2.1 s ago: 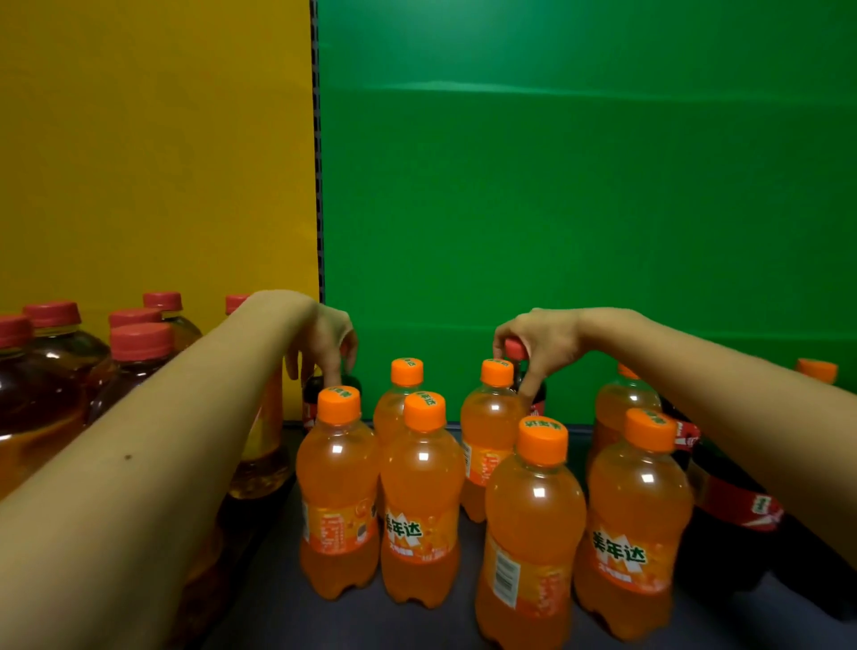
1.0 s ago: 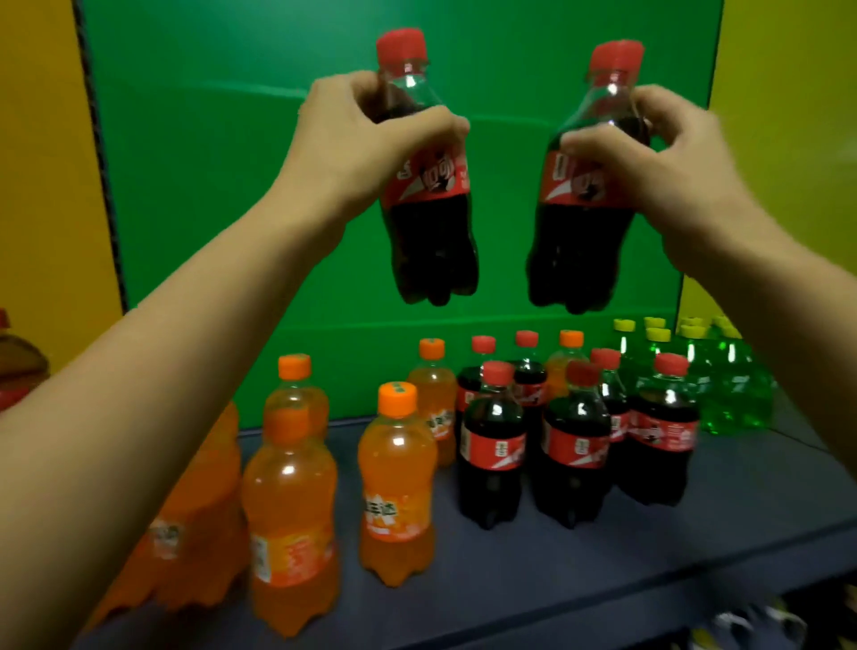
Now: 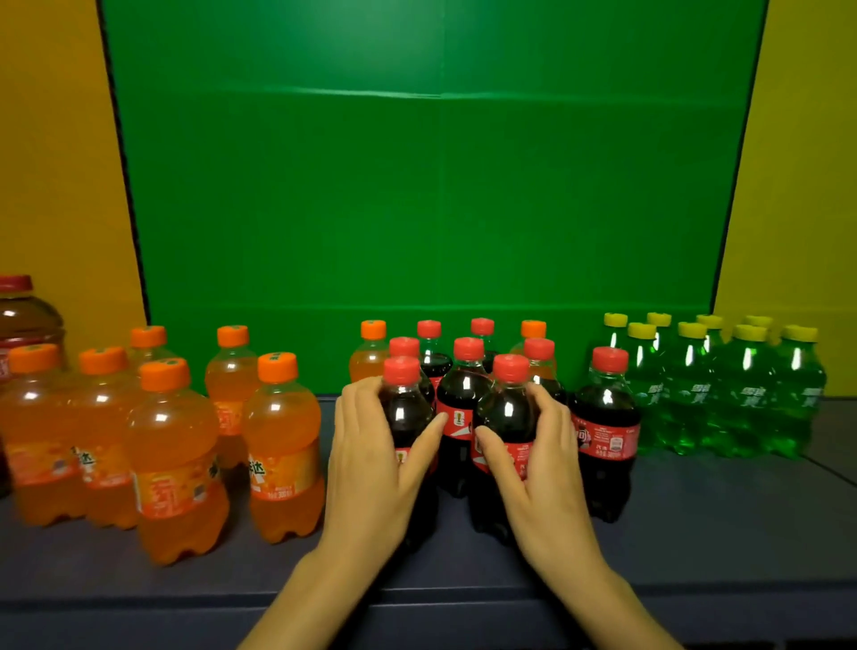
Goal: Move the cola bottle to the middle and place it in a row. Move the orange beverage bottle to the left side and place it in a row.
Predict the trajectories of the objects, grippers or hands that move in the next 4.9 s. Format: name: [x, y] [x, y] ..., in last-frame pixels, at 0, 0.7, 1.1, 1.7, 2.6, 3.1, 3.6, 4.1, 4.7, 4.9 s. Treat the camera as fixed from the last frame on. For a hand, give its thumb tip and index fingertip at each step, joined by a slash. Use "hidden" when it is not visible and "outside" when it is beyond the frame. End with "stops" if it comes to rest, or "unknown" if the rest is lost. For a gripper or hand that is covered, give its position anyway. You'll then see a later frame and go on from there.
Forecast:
small cola bottle with red cap: [506, 446] [490, 440] stops
small orange soda bottle: [371, 357] [371, 357] [369, 370] [355, 296] outside [40, 475] [95, 445] [107, 448] stops
small orange soda bottle: [532, 335] [532, 335] [528, 344] [536, 288] [226, 429] [204, 464] [221, 432] [236, 436] stops
left hand: [441, 417]/[408, 380] [400, 298]/[374, 266] [367, 377]/[382, 344] [353, 290]/[359, 252] outside [60, 457]/[24, 386] [99, 436]/[60, 369] [84, 435]/[41, 379] [583, 512]/[587, 473] [604, 486]/[539, 409]
right hand: [479, 433]/[515, 375] [527, 276]/[519, 262] [541, 368]/[522, 351] [519, 287]/[527, 257] [142, 413]/[207, 367] [122, 454]/[208, 389] [161, 447]/[233, 377] [185, 456]/[236, 379] [579, 434]/[639, 362] [581, 474]/[618, 402]

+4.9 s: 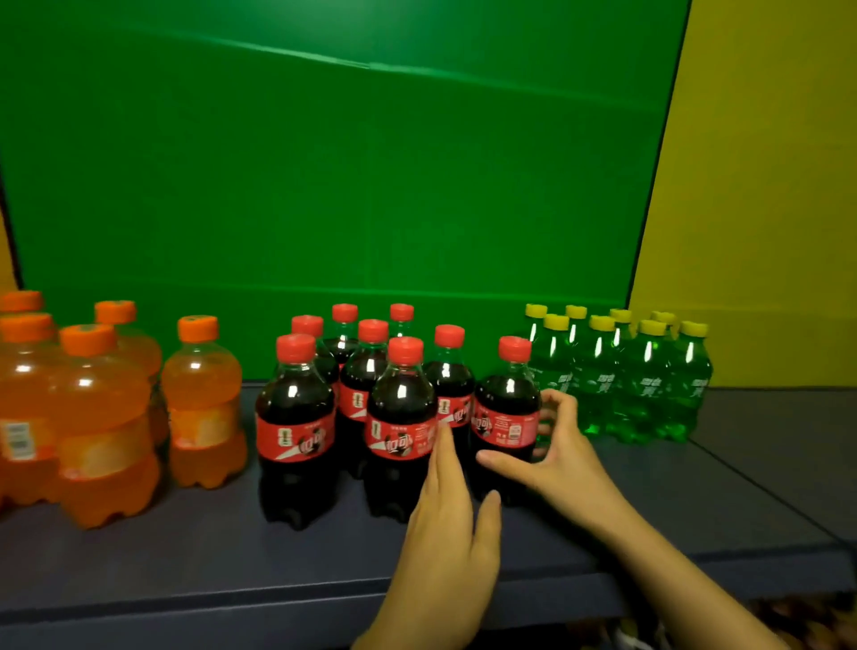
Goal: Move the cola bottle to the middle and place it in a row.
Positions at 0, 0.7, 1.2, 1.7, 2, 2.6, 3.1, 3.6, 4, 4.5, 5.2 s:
small cola bottle with red cap: [400, 429] [400, 429] [400, 429] [400, 429] [377, 428] [362, 435] [386, 438] [458, 418] stops
small cola bottle with red cap: [364, 395] [364, 395] [364, 395] [364, 395] [364, 395] [385, 392] [529, 409] stops
small cola bottle with red cap: [450, 399] [455, 391] [446, 381] [442, 371] stops
small cola bottle with red cap: [506, 421] [497, 384] [495, 382] [500, 363] stops
small cola bottle with red cap: [402, 328] [402, 328] [402, 328] [402, 328] [402, 328] [402, 328] [402, 328] [402, 328] [402, 328] [402, 328] [394, 366]
left hand: [494, 474]/[439, 396] [472, 422]/[428, 368] [462, 410]/[423, 369] [462, 437]/[459, 415] [412, 452]/[345, 385] [391, 462]/[325, 387] [424, 476]/[368, 396] [484, 455]/[451, 388] [497, 453]/[459, 394] [372, 302]/[346, 290] [348, 353]/[358, 334]
right hand: [478, 461]/[523, 390] [497, 415]/[506, 373] [491, 406]/[499, 367] [495, 401]/[497, 351] [403, 386]/[400, 345] [369, 422]/[377, 365] [526, 447]/[526, 373] [537, 446]/[532, 384] [535, 445]/[533, 380] [526, 264]/[530, 238] [403, 343]/[384, 312]

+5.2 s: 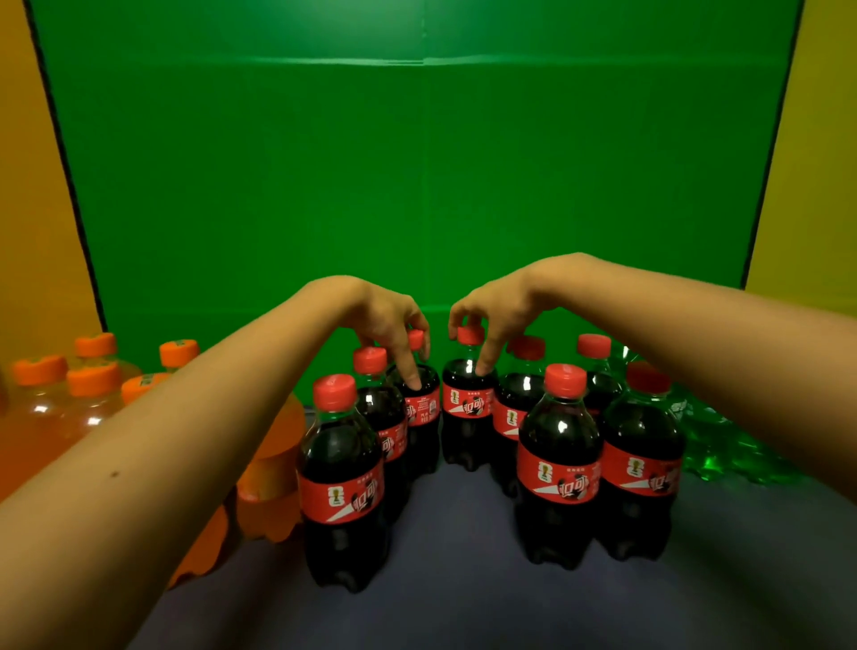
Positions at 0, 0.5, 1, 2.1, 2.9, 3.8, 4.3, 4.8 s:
small cola bottle with red cap: [341, 485] [341, 485] [341, 485] [449, 465] [456, 463] stops
small cola bottle with red cap: [380, 432] [380, 432] [380, 432] [366, 453] [377, 463] stops
small cola bottle with red cap: [416, 402] [404, 405] [389, 403] [389, 403] [389, 403] [389, 403] [396, 397] [399, 394]
small cola bottle with red cap: [467, 398] [460, 407] [457, 367] stops
left hand: [416, 387]/[424, 363] [408, 389]/[419, 364] [415, 358]/[395, 348] [381, 433]/[386, 388] [412, 495]/[381, 399] [411, 335]/[420, 349] [415, 398]/[401, 381] [382, 319]/[413, 349]
right hand: [476, 372]/[451, 335] [464, 390]/[447, 358] [413, 350]/[404, 309] [410, 518]/[470, 437] [425, 517]/[487, 447] [474, 351]/[470, 311] [462, 394]/[455, 364] [529, 306]/[514, 297]

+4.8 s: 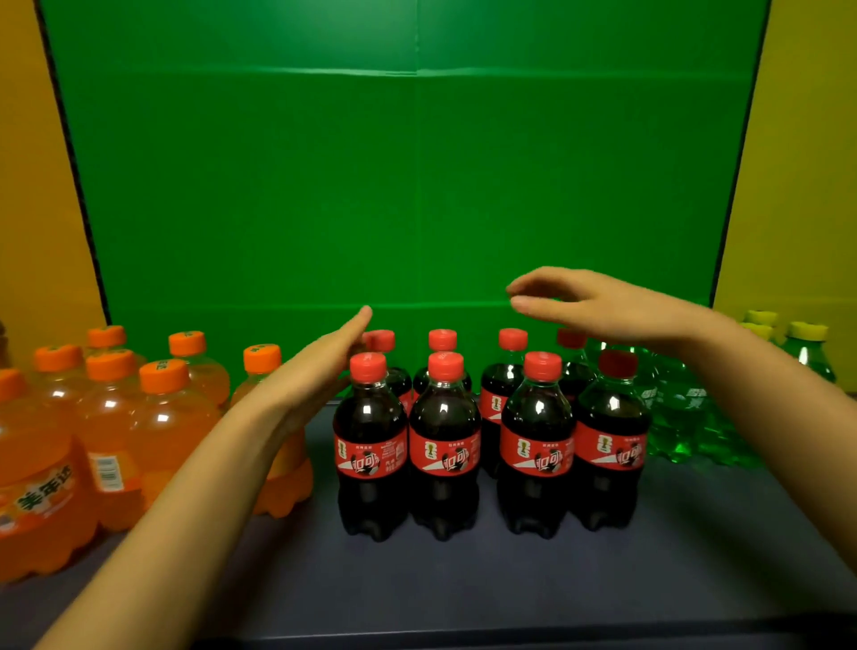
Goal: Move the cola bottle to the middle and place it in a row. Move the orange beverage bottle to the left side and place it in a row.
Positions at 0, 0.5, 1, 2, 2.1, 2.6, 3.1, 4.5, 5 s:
small cola bottle with red cap: [445, 446] [445, 446] [450, 444] [376, 447] stops
small cola bottle with red cap: [537, 446] [537, 446] [519, 442] [447, 436] stops
small cola bottle with red cap: [371, 448] [373, 448] [391, 449] [382, 390] hidden hidden hidden hidden hidden
small cola bottle with red cap: [611, 441] [614, 441] [603, 439] [593, 435] stops
small cola bottle with red cap: [505, 395] [505, 395] [506, 373] [501, 364] stops
small cola bottle with red cap: [573, 375] [573, 375] [570, 370] [559, 353] stops
small orange soda bottle: [274, 442] [274, 442] [274, 442] [274, 442] [274, 442] [258, 428] [268, 427] [275, 417] [193, 430]
small orange soda bottle: [174, 436] [174, 436] [174, 436] [174, 436] [174, 436] [180, 458] [220, 446] [240, 416] [192, 368]
left hand: [377, 312]/[405, 340] [334, 358]/[399, 375] [347, 364]/[425, 378] [172, 467]/[124, 437] [187, 467]/[122, 433] [197, 503]/[165, 446] [227, 499]/[205, 422] [254, 456]/[212, 401] [134, 439]/[120, 405]
right hand: [508, 299]/[497, 292] [647, 368]/[580, 366] [637, 373]/[577, 367] [457, 415]/[436, 405] [366, 435]/[338, 419] [231, 445]/[292, 385] [256, 455]/[309, 392] [302, 445]/[346, 399] [260, 444]/[312, 373]

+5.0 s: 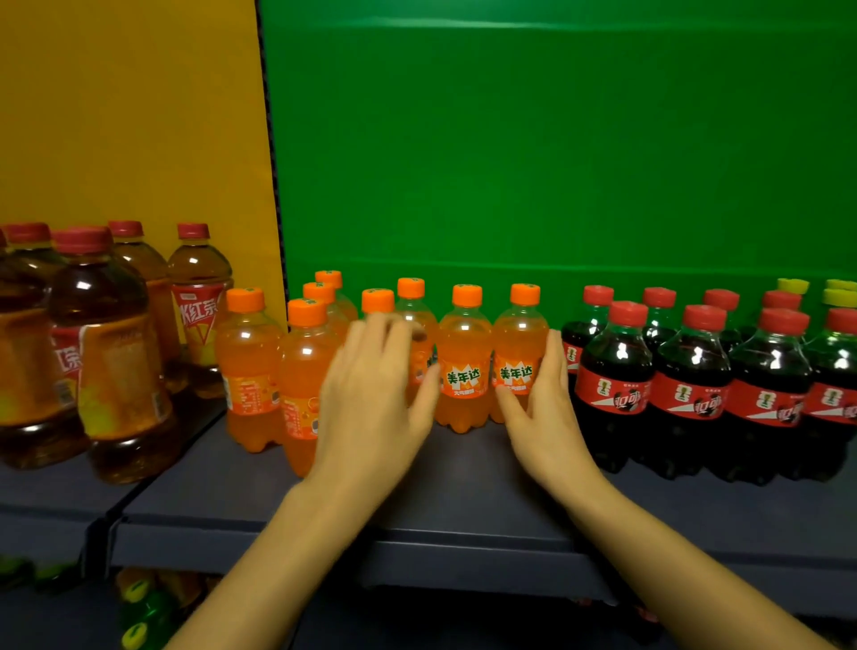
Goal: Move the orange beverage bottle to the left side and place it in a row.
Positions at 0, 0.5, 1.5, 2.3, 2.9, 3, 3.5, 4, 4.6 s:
small orange soda bottle: [375, 315] [378, 370] [386, 296] [458, 404] [456, 398] [452, 397] [456, 385] stops
small orange soda bottle: [521, 355] [516, 313] stops
small orange soda bottle: [415, 328] [417, 347] [432, 211] [535, 402] [531, 396] [532, 395] [533, 388] [527, 382] [520, 391]
left hand: [435, 363]/[419, 334] [397, 343]/[385, 303] [384, 295]/[398, 232] [442, 412]/[475, 346] [501, 464]/[428, 371] [480, 460]/[425, 381] [479, 442]/[440, 379] [490, 433]/[451, 365] [273, 331]/[267, 309]
right hand: [497, 382]/[538, 321] [403, 316]/[400, 270] [412, 207]/[437, 149] [507, 392]/[541, 336] [502, 449]/[550, 384] [504, 448]/[553, 386] [507, 438]/[557, 388] [505, 432]/[554, 380] [408, 381]/[394, 356]

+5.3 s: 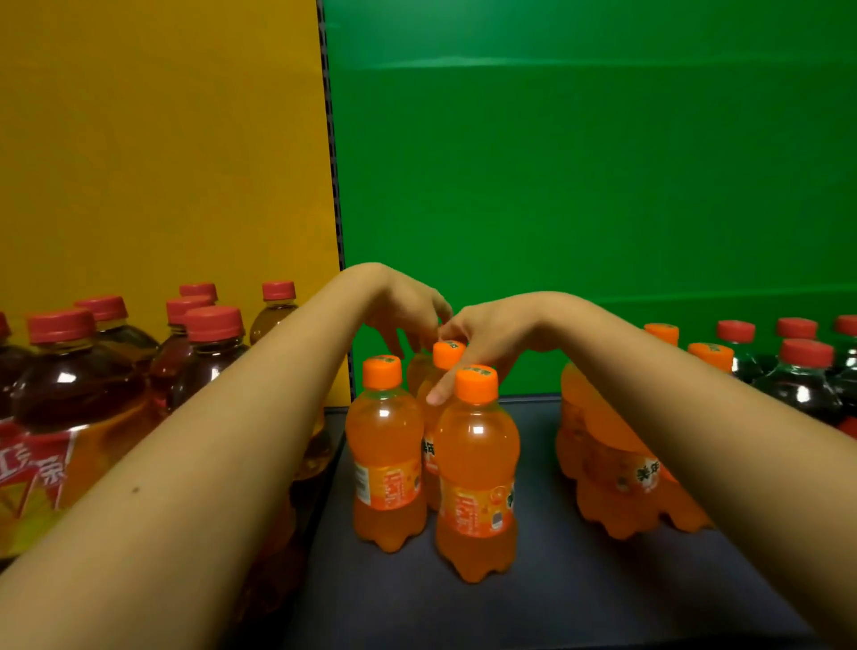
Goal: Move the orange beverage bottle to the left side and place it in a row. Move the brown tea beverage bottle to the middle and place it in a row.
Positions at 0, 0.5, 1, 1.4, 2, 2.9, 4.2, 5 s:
small orange soda bottle: [386, 456] [386, 456] [386, 456] [386, 456] [390, 455] [475, 449] [464, 450] [464, 450]
small orange soda bottle: [439, 415] [509, 392] [521, 402] [531, 361] stops
small orange soda bottle: [423, 373] [435, 399] [451, 381] [466, 376] stops
small orange soda bottle: [477, 474] [477, 474] [477, 474] [477, 474] [525, 457] [561, 446] [542, 452] [542, 452]
brown iced tea bottle with red cap: [214, 375] [214, 375] [214, 375] [214, 375] [214, 375] [214, 375] [214, 375] [219, 462]
left hand: [432, 352]/[452, 333] [452, 364]/[442, 332] [468, 371]/[462, 354] [461, 319]/[435, 285] [443, 496]/[362, 438] [499, 504]/[460, 440] [212, 535]/[217, 525] [200, 548]/[171, 466]
right hand: [429, 397]/[443, 375] [500, 385]/[477, 360] [524, 377]/[500, 343] [527, 314]/[500, 274] [480, 508]/[519, 448] [540, 474]/[614, 403] [254, 535]/[281, 451] [184, 548]/[238, 456]

